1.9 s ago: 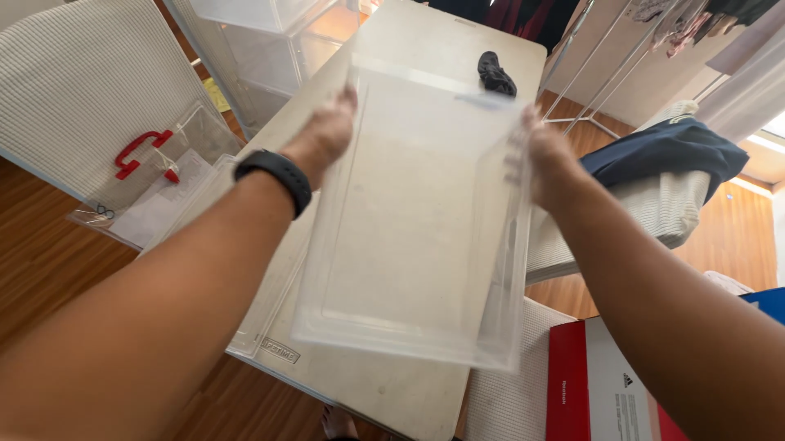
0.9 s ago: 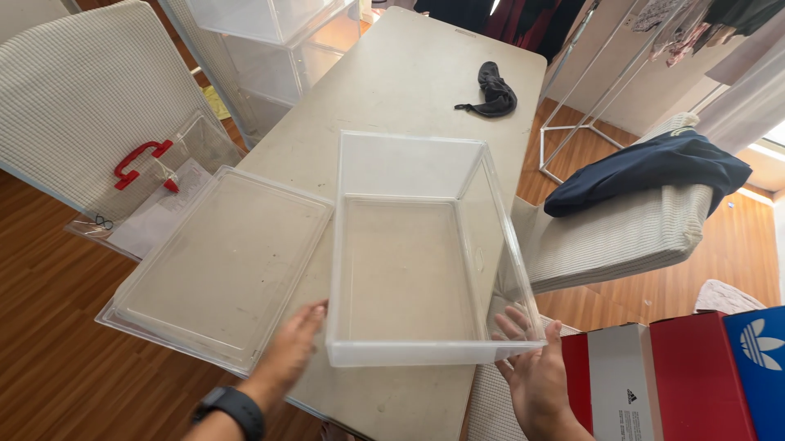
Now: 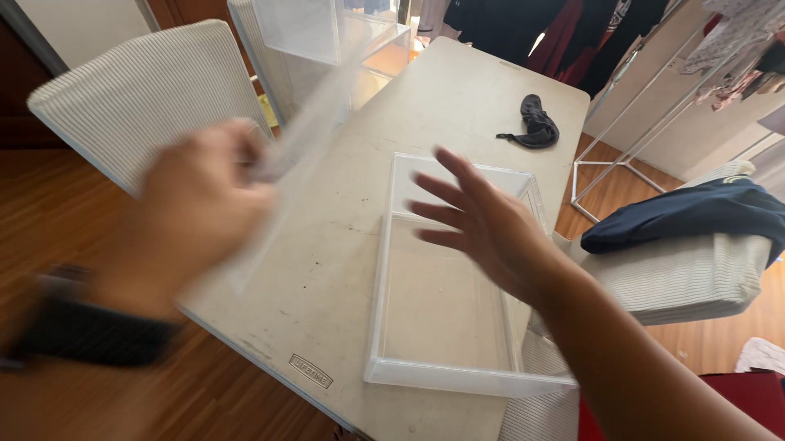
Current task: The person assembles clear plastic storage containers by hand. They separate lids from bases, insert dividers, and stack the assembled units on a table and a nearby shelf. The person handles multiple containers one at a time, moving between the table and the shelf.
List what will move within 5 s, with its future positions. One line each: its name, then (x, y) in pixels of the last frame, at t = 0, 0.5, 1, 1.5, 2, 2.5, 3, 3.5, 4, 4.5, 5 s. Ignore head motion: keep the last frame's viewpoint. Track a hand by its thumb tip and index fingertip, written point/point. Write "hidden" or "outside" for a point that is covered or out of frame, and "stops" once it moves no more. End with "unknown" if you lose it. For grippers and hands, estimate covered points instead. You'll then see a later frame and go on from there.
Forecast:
clear plastic container base with hinged door: (456, 282) (456, 282) (456, 282) (456, 282) (456, 282) (458, 269) stops
clear plastic lid: (300, 141) (471, 219) (479, 255) (474, 256) (471, 251) (465, 247) (460, 249) (461, 264) (461, 258) (468, 249) (471, 248)
left hand: (250, 191)/(263, 176) (335, 221)/(311, 185) (376, 277)/(368, 244) (372, 280)/(367, 260) (369, 282)/(365, 262) (364, 271)/(365, 263) (379, 213)/(360, 195) (417, 176)/(400, 149) (422, 176)/(413, 152) (414, 227)/(400, 198) (425, 294)/(408, 249)
right hand: (467, 165)/(438, 158) (553, 219)/(562, 195) (536, 261)/(558, 238) (564, 300)/(554, 279) (556, 297)/(554, 275) (550, 281)/(540, 282) (537, 231)/(537, 215) (431, 181)/(434, 154) (501, 184)/(514, 162) (528, 237)/(543, 213) (531, 296)/(555, 259)

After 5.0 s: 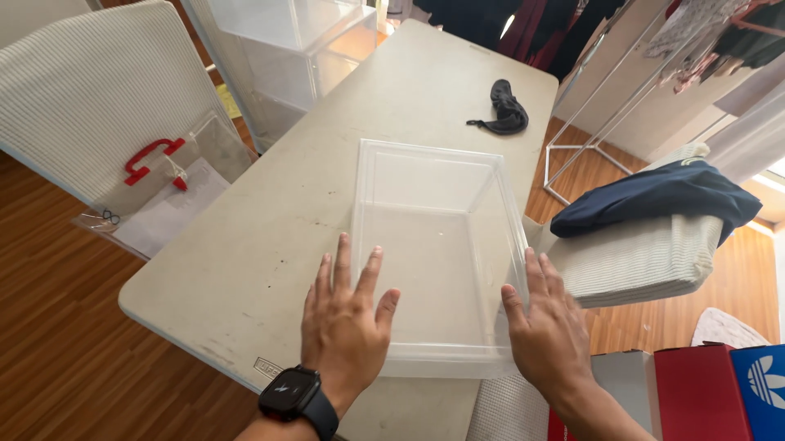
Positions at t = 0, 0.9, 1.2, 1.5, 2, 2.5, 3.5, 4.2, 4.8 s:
clear plastic container base with hinged door: (435, 262) (435, 262) (435, 262) (441, 252) (443, 253) (439, 236) (440, 231) stops
clear plastic lid: (442, 240) (438, 234) (438, 234) (438, 234) (438, 234) (440, 211) (439, 207) stops
left hand: (395, 291)/(376, 244) (379, 306)/(349, 260) (383, 305)/(358, 264) (386, 300)/(362, 260) (381, 292)/(359, 252) (375, 270)/(355, 230) (376, 265)/(356, 226) stops
right hand: (503, 286)/(527, 247) (517, 274)/(499, 280) (508, 261)/(488, 277) (542, 265)/(524, 271) (584, 262)/(540, 254) (463, 265)/(489, 244) (467, 248)/(474, 247) (480, 234)/(484, 231) (477, 234)/(477, 235)

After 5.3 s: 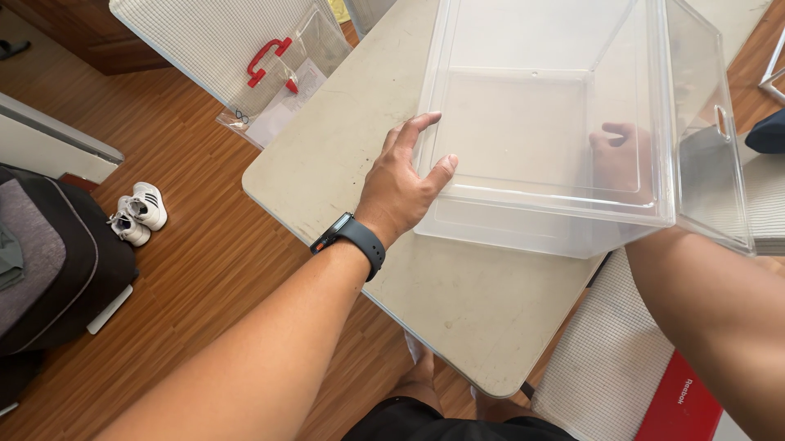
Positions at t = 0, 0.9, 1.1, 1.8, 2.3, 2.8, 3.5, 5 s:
clear plastic container base with hinged door: (542, 120) (537, 119) (540, 119) (527, 126) (461, 105) (429, 139) (253, 149) hidden
clear plastic lid: (542, 86) (538, 84) (542, 86) (534, 79) (384, 155) (385, 239) (274, 238) hidden
left hand: (453, 160)/(436, 116) (450, 160)/(434, 117) (454, 163)/(437, 116) (431, 146)/(426, 144) (448, 221)/(440, 220) (232, 88)/(275, 106) (44, 231)/(107, 199) unknown
right hand: (598, 137)/(608, 126) (622, 122)/(622, 117) (668, 182)/(658, 172) (655, 115)/(615, 135) (528, 239)/(469, 140) (519, 347)/(444, 294) (421, 52)/(395, 71) unknown

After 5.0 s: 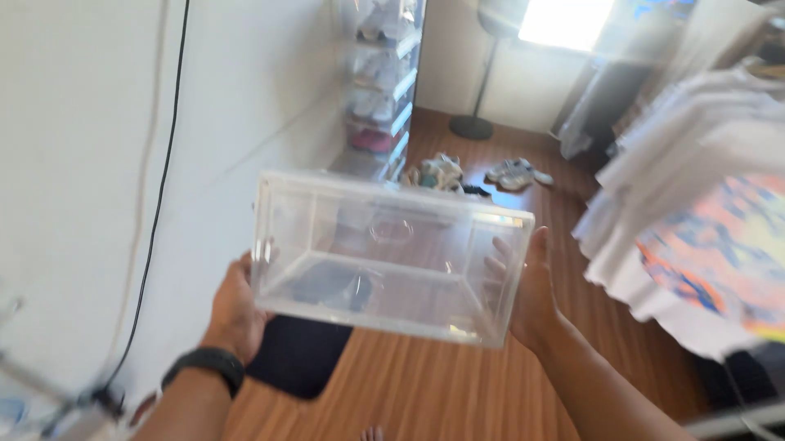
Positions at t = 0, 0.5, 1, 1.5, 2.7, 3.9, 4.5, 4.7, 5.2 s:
clear plastic container base with hinged door: (390, 260) (325, 168) (295, 162) (272, 148) (290, 159) hidden hidden hidden hidden
clear plastic lid: (383, 309) (312, 135) (278, 145) (270, 145) (281, 155) hidden hidden hidden hidden
left hand: (249, 260)/(273, 245) (242, 189)/(240, 186) (236, 171)/(235, 193) (273, 181)/(260, 190) (281, 148)/(265, 161) (717, 285)/(754, 331) unknown
right hand: (547, 234)/(495, 243) (385, 111)/(367, 142) (324, 128)/(325, 140) (316, 140)/(312, 140) (301, 124)/(299, 135) (601, 248)/(614, 336) unknown

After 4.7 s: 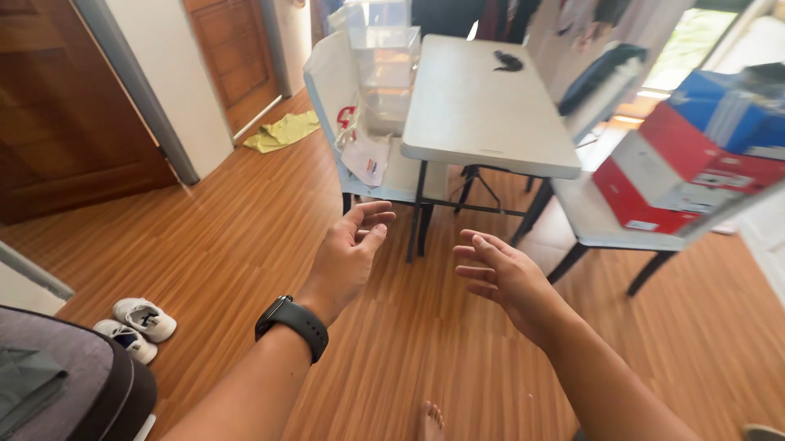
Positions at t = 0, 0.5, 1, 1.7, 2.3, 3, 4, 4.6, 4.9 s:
clear plastic container base with hinged door: (378, 15) (378, 15) (378, 15) (376, 28) (399, 34) (470, 97) (507, 88) (519, 85) (527, 79)
clear plastic lid: hidden (375, 3) (375, 3) (377, 10) (398, 17) (471, 78) (506, 76) (514, 77) (518, 72)
left hand: (381, 226)/(387, 208) (352, 112)/(355, 106) (344, 46)/(348, 46) (349, 24)/(341, 27) (375, 46)/(366, 46) (437, 115)/(426, 110) (475, 116)/(437, 106) (492, 114)/(453, 105) (484, 116)/(456, 104)
right hand: (481, 240)/(464, 234) (407, 115)/(401, 118) (384, 83)/(381, 88) (397, 32)/(406, 30) (432, 41)/(439, 44) (502, 128)/(509, 129) (526, 138)/(519, 120) (512, 121)/(506, 109) (516, 120)/(506, 105)

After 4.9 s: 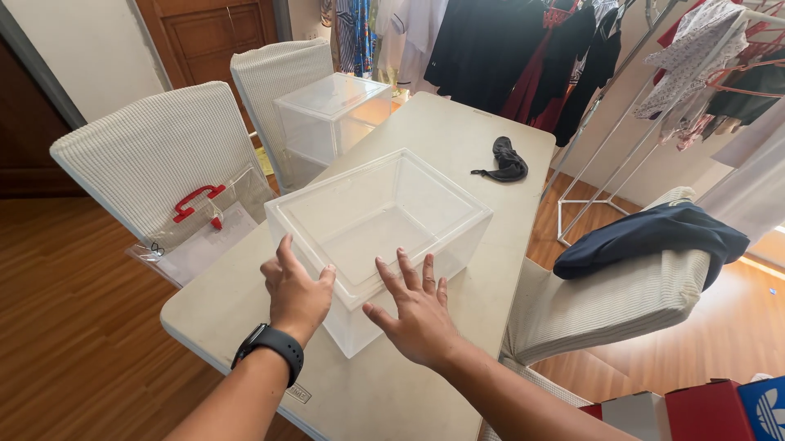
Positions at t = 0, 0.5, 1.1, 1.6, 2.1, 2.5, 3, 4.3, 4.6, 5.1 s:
clear plastic container base with hinged door: (380, 243) (380, 243) (376, 265) (369, 268) (367, 270) (352, 278) (344, 282) (364, 270) stops
clear plastic lid: (383, 218) (381, 228) (382, 241) (368, 246) (368, 245) (357, 247) (314, 243) (380, 227) (372, 229) (363, 235)
left hand: (331, 270)/(283, 235) (296, 224)/(261, 208) (304, 270)/(288, 241) (309, 261)/(297, 242) (308, 266)/(313, 249) (301, 271)/(309, 253) (306, 284)/(291, 262) (410, 290)/(379, 277) (398, 265)/(342, 253) (330, 247)/(329, 236)
right hand: (365, 309)/(379, 261) (391, 296)/(385, 280) (291, 265)/(286, 235) (283, 252)/(297, 242) (312, 259)/(311, 237) (315, 272)/(306, 256) (308, 237)/(271, 211) (438, 320)/(420, 269) (407, 316)/(410, 278) (459, 254)/(499, 207)

